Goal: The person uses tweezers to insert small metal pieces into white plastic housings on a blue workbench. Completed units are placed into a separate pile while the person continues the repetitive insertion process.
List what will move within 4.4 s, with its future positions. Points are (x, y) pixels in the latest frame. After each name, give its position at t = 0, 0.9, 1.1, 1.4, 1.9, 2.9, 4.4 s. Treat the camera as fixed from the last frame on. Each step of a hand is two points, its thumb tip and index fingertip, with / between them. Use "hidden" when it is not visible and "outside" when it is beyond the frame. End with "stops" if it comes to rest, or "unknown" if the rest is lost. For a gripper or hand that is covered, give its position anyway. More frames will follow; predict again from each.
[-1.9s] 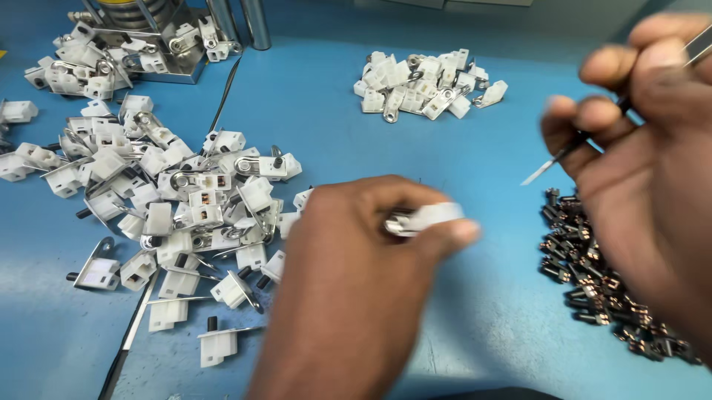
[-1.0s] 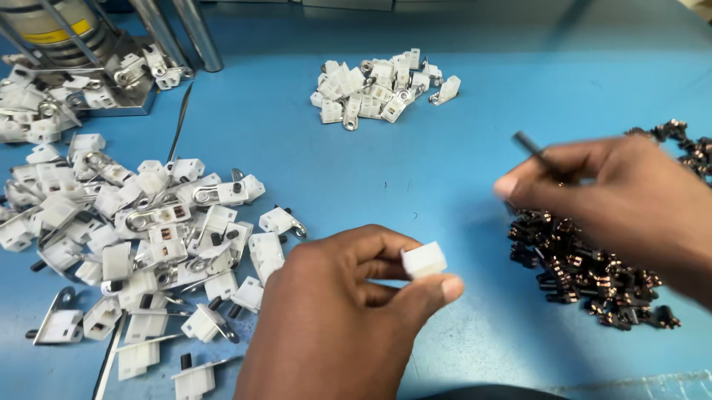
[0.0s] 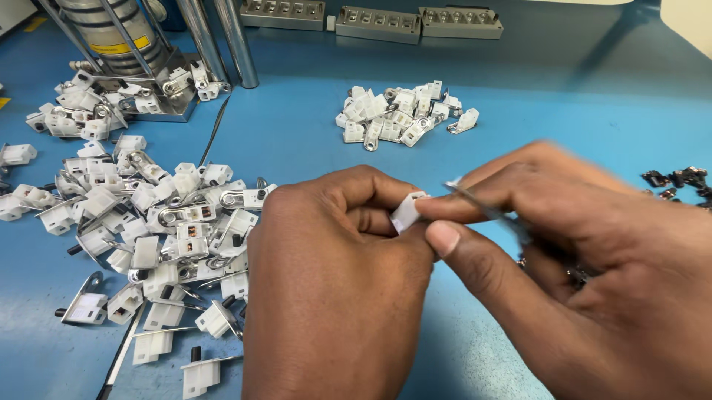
black metal tweezers: (523, 231) (480, 288) (468, 294) (460, 294) (462, 293) (543, 246) (569, 144)
white plastic housing with metal tab: (409, 212) (411, 290) (403, 293) (407, 295) (407, 293) (433, 259) (447, 273)
small black insert with copper contacts: (465, 208) (409, 285) (401, 289) (405, 292) (406, 290) (439, 243) hidden
left hand: (436, 224)/(430, 223) (273, 218)/(248, 135) (258, 189)/(238, 120) (259, 165)/(243, 110) (271, 178)/(252, 135) (452, 301)/(433, 274) (459, 296)/(458, 276)
right hand: (442, 218)/(431, 196) (412, 301)/(409, 281) (411, 312)/(409, 289) (417, 314)/(412, 292) (417, 311)/(416, 288) (483, 254)/(488, 242) (595, 96)/(540, 89)

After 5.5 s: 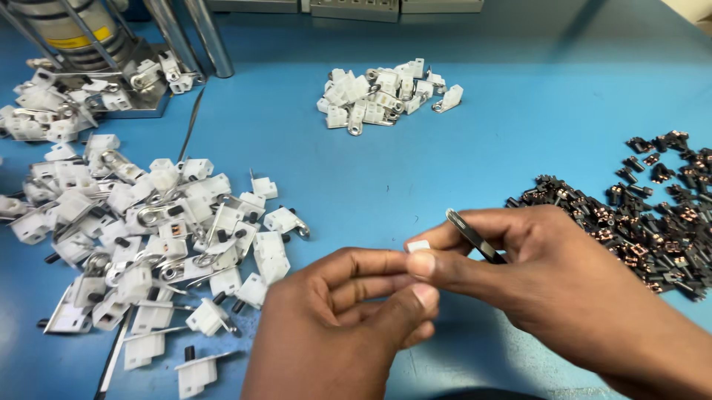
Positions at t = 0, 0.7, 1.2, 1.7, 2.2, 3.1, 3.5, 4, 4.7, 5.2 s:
black metal tweezers: (494, 257) (565, 241) (547, 227) (565, 221) (585, 100) (581, 103) (549, 121) (520, 103) (501, 254) (554, 241)
white plastic housing with metal tab: (418, 248) (411, 283) (425, 271) (428, 230) (436, 230) (439, 242) (441, 253) (322, 226) hidden hidden
white plastic housing with metal tab: (449, 98) (449, 98) (449, 98) (449, 98) (449, 98) (449, 98) (449, 98) (449, 98) (425, 273) (426, 310)
small black insert with copper contacts: hidden hidden hidden (429, 199) (438, 222) (447, 239) hidden hidden hidden hidden
left hand: (428, 303)/(410, 273) (412, 308)/(395, 278) (455, 287)/(426, 264) (461, 233)/(439, 243) (465, 243)/(447, 241) (455, 252)/(455, 233) (450, 274)/(446, 249) (361, 222)/(345, 215) (455, 297)/(429, 261) (444, 338)/(426, 316)
right hand: (425, 262)/(443, 268) (526, 259)/(531, 248) (520, 250)/(524, 241) (474, 216)/(469, 198) (609, 17)/(578, 2) (514, 40)/(505, 22) (498, 109)/(491, 90) (505, 64)/(494, 46) (460, 263)/(472, 273) (518, 267)/(533, 261)

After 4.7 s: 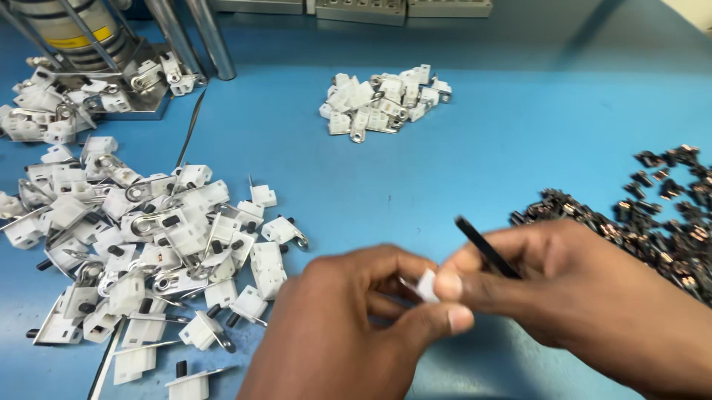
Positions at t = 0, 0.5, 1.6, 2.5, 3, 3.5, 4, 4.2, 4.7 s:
black metal tweezers: (506, 270) (561, 257) (569, 285) outside outside outside outside (526, 129) (370, 62)
white plastic housing with metal tab: (427, 287) (428, 330) (416, 361) outside (519, 377) (579, 348) (523, 324) (286, 254) hidden
small black insert with copper contacts: hidden hidden (455, 297) (433, 383) (565, 391) (631, 340) hidden hidden hidden
left hand: (458, 317)/(432, 276) (447, 360)/(427, 334) (435, 318)/(449, 330) outside outside/(562, 378) outside/(618, 366) (612, 326)/(558, 307) (312, 278)/(298, 259) (181, 194)/(149, 155)
right hand: (464, 278)/(476, 288) (523, 283)/(539, 276) (482, 318)/(483, 278) outside/(499, 359) outside/(699, 305) outside outside (507, 144)/(493, 151) (358, 95)/(363, 81)

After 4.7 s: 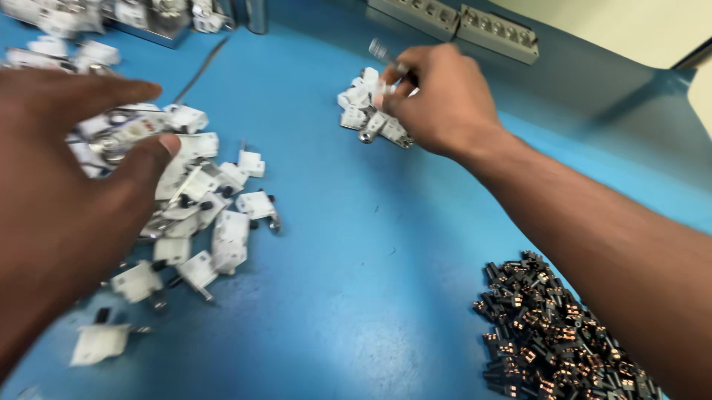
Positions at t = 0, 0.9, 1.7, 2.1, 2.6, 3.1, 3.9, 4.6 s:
black metal tweezers: (403, 73) (521, 267) (517, 182) (517, 135) (395, 124) (400, 106) (526, 251) (528, 270)
white plastic housing with metal tab: hidden (382, 265) (377, 253) (389, 264) (171, 137) hidden hidden hidden
white plastic housing with metal tab: hidden hidden hidden hidden hidden (384, 121) (367, 290) (376, 283)
small black insert with copper contacts: hidden hidden (373, 240) (391, 253) hidden hidden hidden hidden
left hand: (163, 138)/(142, 87) (388, 271)/(384, 269) (377, 274)/(364, 258) (408, 284)/(399, 267) (189, 155)/(172, 144) (318, 162)/(293, 131) (374, 312)/(352, 285) (390, 301)/(378, 278)
right hand: (379, 101)/(389, 89) (468, 286)/(477, 275) (540, 141)/(496, 135) (456, 107)/(432, 92) (376, 132)/(384, 105) (373, 127)/(381, 104) (488, 273)/(509, 274) (503, 290)/(519, 295)

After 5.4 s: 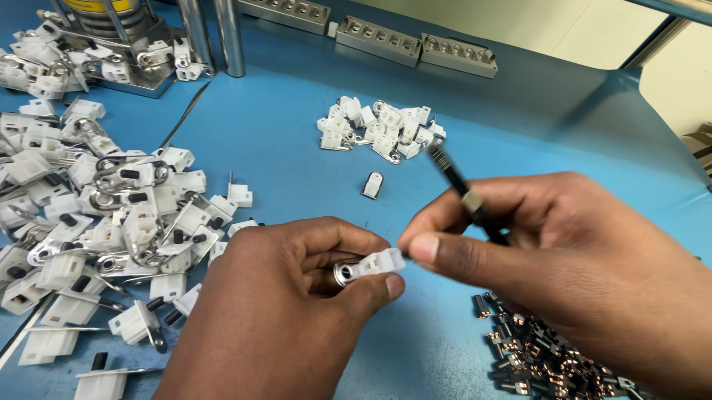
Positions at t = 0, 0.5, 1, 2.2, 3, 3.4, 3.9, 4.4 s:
black metal tweezers: (481, 217) (500, 214) (483, 148) (534, 229) (447, 220) (270, 267) (413, 243) (403, 243)
white plastic housing with metal tab: (376, 264) (376, 262) (398, 259) (228, 150) stops
white plastic housing with metal tab: (373, 184) (373, 184) (373, 184) (354, 271) (310, 309) (223, 361) (306, 296) (318, 287)
small black insert with copper contacts: (405, 254) (391, 253) hidden hidden hidden hidden hidden hidden
left hand: (383, 289)/(373, 271) (397, 283)/(385, 263) (408, 278)/(398, 275) (387, 282)/(378, 259) (328, 318)/(313, 313) (241, 367)/(226, 363) (328, 320)/(305, 296) (339, 312)/(324, 294)
right hand: (423, 247)/(431, 241) (476, 157)/(452, 173) (443, 165)/(436, 151) (486, 248)/(517, 262) (381, 231)/(387, 228) (247, 303)/(260, 276) (340, 294)/(370, 289) (345, 261)/(359, 250)

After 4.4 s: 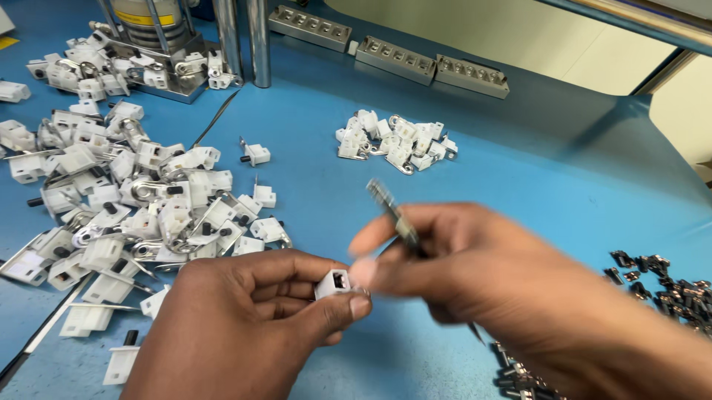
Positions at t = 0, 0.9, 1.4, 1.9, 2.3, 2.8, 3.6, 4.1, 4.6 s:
black metal tweezers: (417, 247) (440, 147) (420, 134) (496, 292) (491, 273) (478, 220) (468, 157) (454, 181) (354, 137)
white plastic housing with metal tab: (334, 284) (262, 223) hidden hidden hidden hidden hidden hidden hidden
white plastic housing with metal tab: hidden hidden (371, 164) (374, 303) (366, 292) (387, 252) (401, 264) (386, 277) (181, 160)
small black insert with copper contacts: hidden hidden hidden hidden hidden (399, 238) (401, 259) hidden hidden
left hand: (352, 311)/(337, 294) (275, 256)/(265, 248) (283, 216)/(259, 169) (376, 330)/(365, 305) (379, 309)/(360, 281) (402, 270)/(385, 255) (416, 288)/(387, 280) (403, 292)/(393, 275) (195, 188)/(177, 164)
right hand: (363, 260)/(374, 252) (420, 149)/(412, 130) (382, 166)/(386, 168) (485, 333)/(485, 309) (451, 293)/(456, 279) (433, 228)/(418, 237) (469, 136)/(447, 143) (447, 187)/(437, 177) (350, 153)/(362, 137)

